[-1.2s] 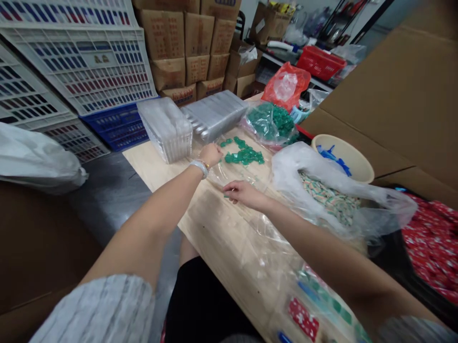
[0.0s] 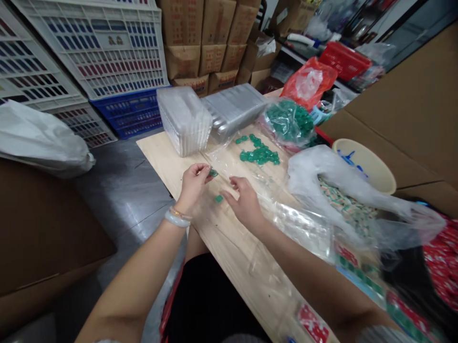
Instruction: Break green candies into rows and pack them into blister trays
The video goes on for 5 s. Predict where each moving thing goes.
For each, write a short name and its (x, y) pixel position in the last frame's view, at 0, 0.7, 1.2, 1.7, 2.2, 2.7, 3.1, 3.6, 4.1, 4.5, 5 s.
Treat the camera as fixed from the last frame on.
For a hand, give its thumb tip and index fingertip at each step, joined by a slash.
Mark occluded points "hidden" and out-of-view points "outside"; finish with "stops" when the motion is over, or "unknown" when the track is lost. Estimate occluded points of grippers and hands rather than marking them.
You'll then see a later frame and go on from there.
green square candy: (213, 172) (260, 179) (219, 196) stops
green square candy: hidden hidden hidden hidden hidden (249, 134) (231, 170) (199, 167) (201, 165) (198, 166) (196, 168)
green square candy: hidden hidden hidden hidden hidden (233, 145) (218, 164) (195, 193) (195, 193) (195, 193) (188, 185)
left hand: (213, 167)/(211, 169) (241, 151)/(240, 150) (210, 202)/(217, 191) (208, 209)/(220, 197) (235, 162)/(241, 155) (237, 146)/(241, 143) (215, 194)/(223, 188) (189, 195)/(197, 190) (188, 195)/(197, 190) (189, 195)/(197, 190) (183, 188)/(189, 180)
right hand: (221, 191)/(224, 180) (262, 181)/(263, 181) (224, 209)/(227, 206) (222, 207)/(225, 200) (260, 151)/(258, 148) (247, 138)/(248, 137) (233, 168)/(238, 168) (197, 168)/(194, 169) (196, 162)/(201, 163) (194, 167)/(198, 168) (197, 168)/(197, 163)

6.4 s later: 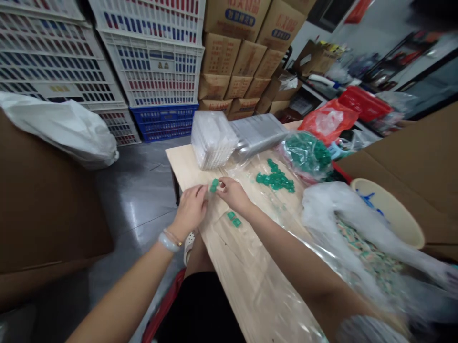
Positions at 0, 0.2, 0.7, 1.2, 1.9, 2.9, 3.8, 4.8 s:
green square candy: hidden hidden hidden (284, 170) (251, 191) (246, 203) (215, 210) (225, 214)
green square candy: hidden hidden hidden (275, 171) (239, 187) (236, 203) (207, 213) (219, 224)
left hand: (206, 200)/(210, 187) (240, 183)/(244, 178) (276, 158)/(276, 160) (278, 168)/(282, 166) (255, 189)/(254, 185) (240, 206)/(248, 205) (205, 214)/(216, 213) (222, 222)/(227, 224)
right hand: (218, 191)/(218, 184) (264, 174)/(263, 169) (274, 161)/(272, 159) (283, 174)/(278, 167) (259, 198)/(257, 190) (247, 198)/(253, 202) (215, 218)/(210, 207) (229, 214)/(221, 210)

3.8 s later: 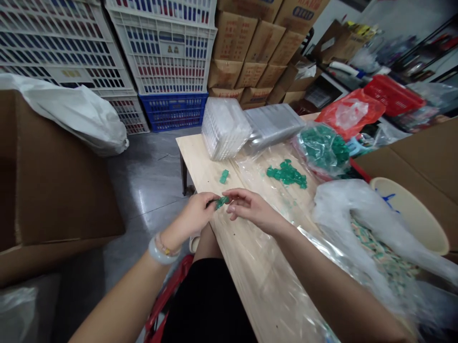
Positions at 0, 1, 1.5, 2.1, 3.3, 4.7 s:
green square candy: (225, 200) (235, 205) (229, 201) (229, 199) (230, 172) (230, 172)
green square candy: (218, 203) (231, 214) (214, 202) (213, 197) (212, 193) (218, 191)
left hand: (217, 203)/(227, 204) (235, 213)/(239, 214) (219, 203)/(225, 201) (216, 199)/(223, 195) (211, 195)/(214, 192) (221, 193)/(218, 190)
right hand: (228, 208)/(223, 197) (241, 205)/(233, 201) (235, 203)/(227, 195) (233, 205)/(226, 192) (225, 188)/(221, 184) (233, 189)/(227, 178)

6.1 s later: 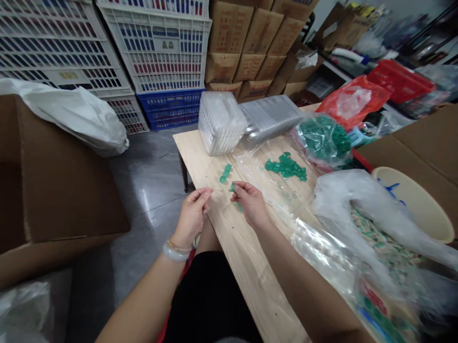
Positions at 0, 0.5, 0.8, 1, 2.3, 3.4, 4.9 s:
green square candy: (233, 188) (223, 183) (221, 181) stops
left hand: (214, 192)/(215, 192) (210, 185)/(212, 185) (248, 183)/(254, 180) (291, 183)/(293, 185) (216, 182)/(220, 184) (296, 153)/(296, 151) (278, 222)/(272, 214)
right hand: (234, 186)/(233, 183) (216, 185)/(219, 187) (276, 182)/(272, 185) (333, 184)/(325, 187) (220, 194)/(220, 193) (295, 153)/(291, 152) (278, 218)/(276, 214)

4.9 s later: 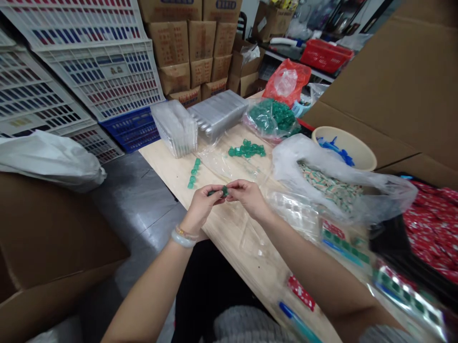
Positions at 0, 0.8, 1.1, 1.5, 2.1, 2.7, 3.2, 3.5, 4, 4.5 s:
green square candy: (225, 191) (228, 193) (230, 194) (230, 199) (233, 204) (234, 203) (229, 210) (232, 196) (226, 199) hidden
green square candy: (212, 192) (216, 197) (218, 199) hidden hidden (219, 203) (216, 207) (214, 209) (207, 199) (221, 199)
left hand: (226, 192)/(224, 188) (227, 194)/(227, 189) (229, 194)/(228, 197) (228, 194)/(228, 204) (232, 199)/(228, 210) (229, 199)/(229, 203) (234, 213)/(230, 219) (222, 200)/(225, 205) (216, 200)/(215, 195) (224, 204)/(222, 197)
right hand: (226, 190)/(227, 187) (227, 194)/(231, 194) (231, 195)/(232, 196) (231, 197)/(230, 198) (232, 204)/(237, 206) (237, 203)/(239, 204) (232, 214)/(228, 207) (230, 198)/(230, 196) (227, 202)/(227, 197) (226, 200)/(226, 197)

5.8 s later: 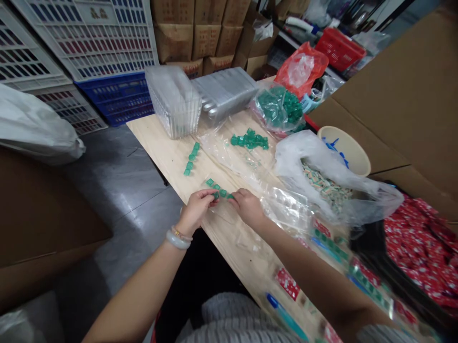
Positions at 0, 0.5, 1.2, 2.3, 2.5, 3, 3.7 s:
green square candy: (216, 195) (228, 200) (239, 209) (236, 200) (235, 199) (238, 198) hidden
left hand: (217, 196)/(219, 191) (229, 201)/(228, 194) (240, 208)/(240, 204) (222, 204)/(227, 193) (229, 205)/(232, 204) (203, 198)/(202, 199) (249, 146)/(250, 149)
right hand: (229, 198)/(231, 198) (233, 201)/(229, 197) (243, 211)/(237, 208) (235, 204)/(240, 202) (236, 204)/(240, 201) (237, 204)/(239, 200) (230, 199)/(227, 202)

